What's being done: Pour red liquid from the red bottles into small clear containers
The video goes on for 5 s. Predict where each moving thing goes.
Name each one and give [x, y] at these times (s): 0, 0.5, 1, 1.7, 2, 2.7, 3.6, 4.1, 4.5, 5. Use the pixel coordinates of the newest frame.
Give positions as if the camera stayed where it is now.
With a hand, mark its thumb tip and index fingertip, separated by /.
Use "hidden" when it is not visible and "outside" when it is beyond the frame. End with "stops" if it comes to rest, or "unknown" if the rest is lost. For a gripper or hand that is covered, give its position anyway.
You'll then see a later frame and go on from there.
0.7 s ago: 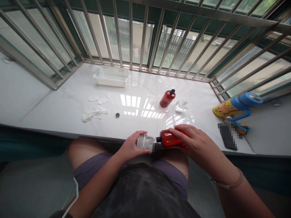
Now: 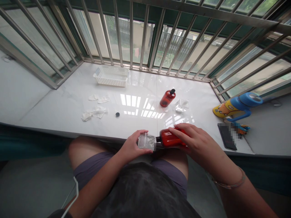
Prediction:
right hand: [182, 141]/[170, 129] [182, 139]/[170, 129] [182, 139]/[170, 129] [182, 138]/[170, 129] [182, 137]/[170, 129] [182, 137]/[169, 129] [182, 136]/[167, 130] [182, 136]/[166, 130] [180, 136]/[164, 131] [173, 141]/[165, 129]

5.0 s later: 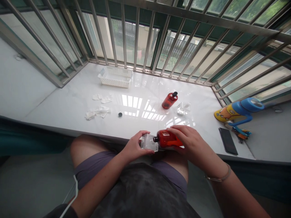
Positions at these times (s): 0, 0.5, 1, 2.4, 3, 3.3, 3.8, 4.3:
red bottle: [170, 139] [171, 131] [167, 127] [163, 130] stops
small clear container: [149, 143] [140, 125] [139, 122] hidden [144, 122] stops
black bottle cap: [120, 114] [120, 114] [120, 114] [169, 122] [170, 123] [170, 123] [170, 124] [167, 124]
left hand: [154, 153]/[150, 134] [143, 130]/[138, 118] [142, 127]/[136, 115] [167, 121]/[168, 118] [170, 125]/[171, 121] [171, 125]/[169, 123] [166, 127]/[166, 126] [166, 128]/[162, 119]
right hand: [175, 142]/[167, 130] [164, 136]/[172, 126] [161, 132]/[168, 122] [157, 134]/[163, 122] stops

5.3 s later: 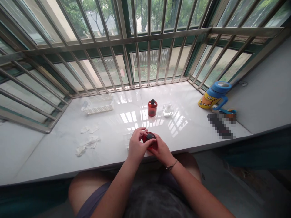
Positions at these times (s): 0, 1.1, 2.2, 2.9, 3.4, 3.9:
red bottle: [151, 142] [150, 141] hidden [155, 117] stops
black bottle cap: [151, 136] [150, 137] hidden [156, 111] stops
clear container lid: [93, 140] [93, 140] hidden [98, 137] [119, 134] [128, 137]
left hand: [154, 139]/[148, 136] [154, 141]/[149, 135] [96, 140]/[98, 135] [102, 137]/[98, 135] [121, 136]/[119, 132] [129, 141]/[126, 134]

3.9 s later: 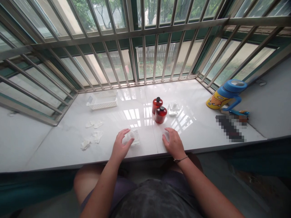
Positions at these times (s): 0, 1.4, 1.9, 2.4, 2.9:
small clear container: [134, 139] [145, 142] [145, 142] [148, 143] [147, 143]
clear container lid: [131, 134] [145, 139] [145, 140] [147, 141] [147, 141]
left hand: [133, 138]/[130, 131] [149, 145]/[144, 134] [149, 146]/[144, 134] [148, 147]/[147, 136] [150, 148]/[147, 136]
right hand: [164, 135]/[164, 129] [146, 146]/[153, 133] [146, 147]/[153, 133] [145, 144]/[151, 131] [147, 143]/[150, 133]

